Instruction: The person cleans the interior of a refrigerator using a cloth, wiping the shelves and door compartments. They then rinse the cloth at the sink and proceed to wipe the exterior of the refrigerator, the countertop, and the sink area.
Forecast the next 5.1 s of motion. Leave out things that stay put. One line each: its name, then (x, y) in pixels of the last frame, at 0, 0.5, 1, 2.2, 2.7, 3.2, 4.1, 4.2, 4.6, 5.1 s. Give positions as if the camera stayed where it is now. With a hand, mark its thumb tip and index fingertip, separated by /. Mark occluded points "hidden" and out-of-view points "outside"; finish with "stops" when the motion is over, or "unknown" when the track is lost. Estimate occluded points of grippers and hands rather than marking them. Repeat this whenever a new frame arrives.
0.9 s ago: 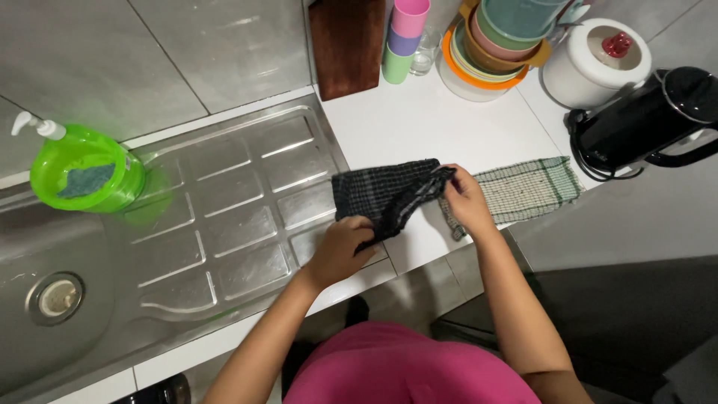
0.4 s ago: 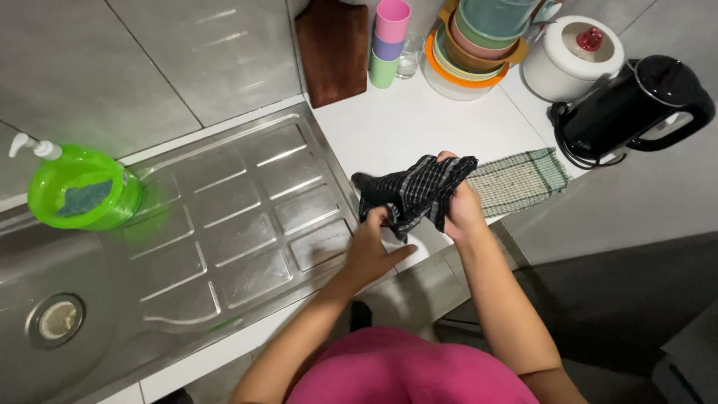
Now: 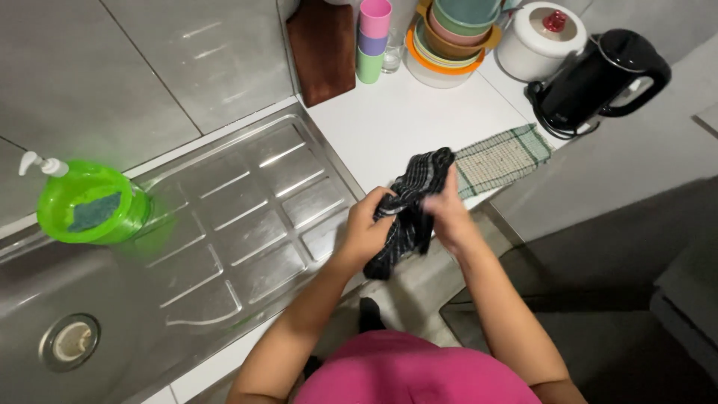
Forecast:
black checked towel: (408, 211) (363, 240) (392, 277) (317, 224) (298, 228) stops
green and cream checked cloth: (498, 160) (498, 160) (498, 160) (498, 160) (483, 139) (477, 98) (461, 80) (459, 89) (475, 139) (490, 156)
left hand: (392, 213)/(393, 198) (323, 240)/(330, 229) (302, 302)/(287, 282) (284, 242)/(255, 223) (431, 185)/(422, 163) (445, 155)/(421, 133) (460, 139)/(438, 112) (461, 148)/(441, 117) (458, 199)/(445, 165) (467, 210)/(452, 180)
right hand: (431, 194)/(438, 154) (428, 263)/(423, 247) (509, 226)/(505, 212) (337, 173)/(351, 147) (488, 139)/(506, 126) (452, 114)/(467, 93) (446, 99)/(451, 82) (450, 117)/(454, 99) (479, 149)/(499, 130) (481, 155)/(501, 131)

